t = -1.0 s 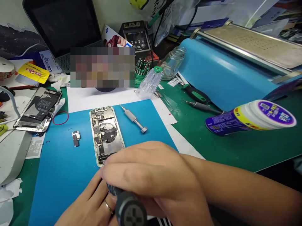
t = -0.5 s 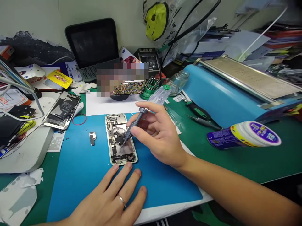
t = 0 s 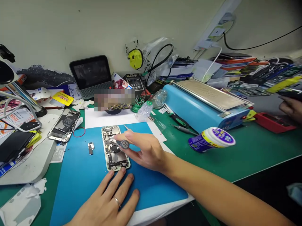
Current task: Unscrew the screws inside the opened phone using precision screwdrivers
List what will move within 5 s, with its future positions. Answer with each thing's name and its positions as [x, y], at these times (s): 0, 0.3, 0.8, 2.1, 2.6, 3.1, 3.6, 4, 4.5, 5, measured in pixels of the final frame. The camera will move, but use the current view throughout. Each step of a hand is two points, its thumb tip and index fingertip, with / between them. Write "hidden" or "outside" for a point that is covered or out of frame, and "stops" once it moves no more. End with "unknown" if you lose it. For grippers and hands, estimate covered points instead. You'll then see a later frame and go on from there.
dark gray precision screwdriver: [119, 144] [118, 147] [136, 125] [133, 127] [119, 153] [120, 151] [133, 126] [132, 139] [128, 137] [128, 137]
silver precision screwdriver: [129, 131] [129, 131] [129, 131] [129, 131] [129, 131] [129, 131] [129, 131] [129, 131] [129, 131] [136, 129]
left hand: [130, 211]/[138, 191] [130, 213]/[138, 191] outside/[139, 193] outside/[141, 194] outside/[140, 193] outside/[140, 193] outside/[141, 194] outside/[140, 193] [128, 211]/[140, 193] outside/[140, 194]
right hand: [122, 146]/[124, 134] [122, 147]/[122, 138] [131, 126]/[134, 110] [129, 128]/[130, 111] [121, 158]/[112, 146] [122, 155]/[115, 144] [130, 128]/[128, 127] [130, 139]/[129, 142] [131, 134]/[129, 134] [139, 131]/[134, 124]

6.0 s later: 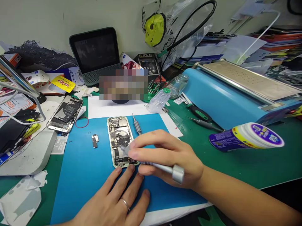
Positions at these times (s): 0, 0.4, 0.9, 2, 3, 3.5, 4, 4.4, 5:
silver precision screwdriver: [151, 163] [123, 167] [118, 165] [127, 168] [139, 139] [140, 141] [139, 143] [138, 143] [151, 135]
left hand: [141, 211]/[147, 190] [142, 210]/[147, 188] outside/[147, 189] outside/[151, 207] [119, 156]/[123, 155] [119, 158]/[123, 160] [120, 158]/[123, 160] [120, 159]/[123, 161] [127, 186]/[131, 181]
right hand: [143, 169]/[128, 158] [129, 176]/[121, 174] [125, 171]/[114, 168] [128, 167]/[118, 160] [138, 132]/[140, 119] [141, 134]/[144, 120] [139, 137]/[141, 122] [138, 138]/[140, 123] [150, 134]/[161, 115]

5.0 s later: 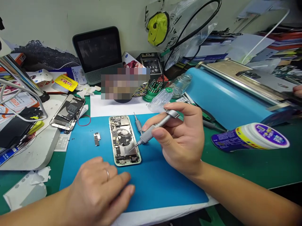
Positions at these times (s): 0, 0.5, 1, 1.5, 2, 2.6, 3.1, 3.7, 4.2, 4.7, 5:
silver precision screwdriver: [153, 130] [130, 152] [128, 152] [126, 156] [125, 156] [125, 159] [125, 157] [126, 151] [126, 154] [125, 157] [124, 156]
left hand: [129, 182]/[132, 178] [136, 203]/[126, 176] [135, 202]/[127, 176] [133, 198]/[128, 170] [133, 199]/[129, 173] [133, 198]/[129, 174] [133, 200]/[128, 176] [134, 200]/[126, 176] [132, 198]/[126, 183] [133, 198]/[127, 180] [132, 199]/[124, 187]
right hand: [152, 132]/[163, 113] [129, 161]/[127, 141] [128, 160]/[125, 143] [128, 163]/[120, 152] [131, 161]/[119, 151] [132, 164]/[118, 154] [130, 163]/[118, 151] [128, 158]/[122, 142] [131, 160]/[121, 149] [132, 160]/[119, 154] [131, 160]/[120, 153]

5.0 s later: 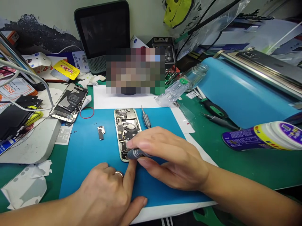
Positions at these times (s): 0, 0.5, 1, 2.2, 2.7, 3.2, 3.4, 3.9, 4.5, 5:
silver precision screwdriver: [137, 153] [136, 153] [138, 156] [138, 157] [138, 154] [138, 154] [135, 155] [139, 154] [182, 129] [160, 117]
left hand: [137, 195]/[129, 182] [136, 193]/[132, 170] [136, 194]/[132, 172] [139, 192]/[130, 179] [137, 194]/[129, 184] [139, 193]/[129, 186] [140, 193]/[129, 182] [143, 192]/[133, 173] [139, 194]/[135, 161] [137, 192]/[138, 158]
right hand: [143, 157]/[133, 150] [143, 159]/[133, 148] [143, 159]/[133, 152] [145, 162]/[129, 158] [145, 164]/[130, 158] [140, 159]/[131, 153] [143, 160]/[131, 156] [146, 159]/[132, 157] [160, 133]/[188, 102] [163, 113]/[151, 119]

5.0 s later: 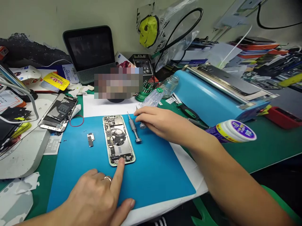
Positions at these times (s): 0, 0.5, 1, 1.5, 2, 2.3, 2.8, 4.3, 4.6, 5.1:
dark gray precision screwdriver: [134, 127] [133, 127] [138, 126] [138, 125] [180, 122] [138, 131] [125, 147] [125, 150] [126, 149] [124, 147]
left hand: [127, 196]/[126, 162] [127, 198]/[126, 162] [127, 198]/[126, 161] [128, 198]/[126, 161] [128, 199]/[126, 162] [128, 198]/[124, 162] [131, 196]/[123, 167] [134, 197]/[122, 175] [133, 196]/[122, 174] unknown
right hand: [145, 119]/[136, 124] [132, 129]/[129, 129] [135, 127]/[129, 126] [139, 121]/[133, 122] [154, 124]/[156, 112] [136, 140]/[141, 114] [126, 151]/[119, 143] [125, 154]/[116, 150] [126, 151]/[117, 147] [128, 149]/[118, 142]

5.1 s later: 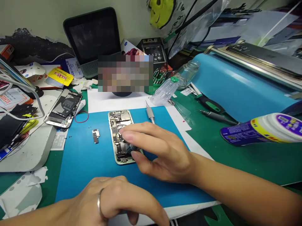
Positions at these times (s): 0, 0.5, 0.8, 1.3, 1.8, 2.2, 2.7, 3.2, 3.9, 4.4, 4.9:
dark gray precision screwdriver: [129, 147] [129, 148] [129, 148] [129, 148] [128, 148] [132, 143] [133, 140] [125, 141] [131, 134] [133, 145] [120, 151]
right hand: [135, 148]/[121, 141] [130, 151]/[119, 145] [134, 155]/[120, 150] [131, 152]/[121, 147] [134, 150]/[120, 146] [133, 145]/[123, 130] [133, 147]/[129, 124] [124, 147]/[124, 134] [129, 140]/[132, 126] [131, 152]/[134, 129] [122, 155]/[111, 143]

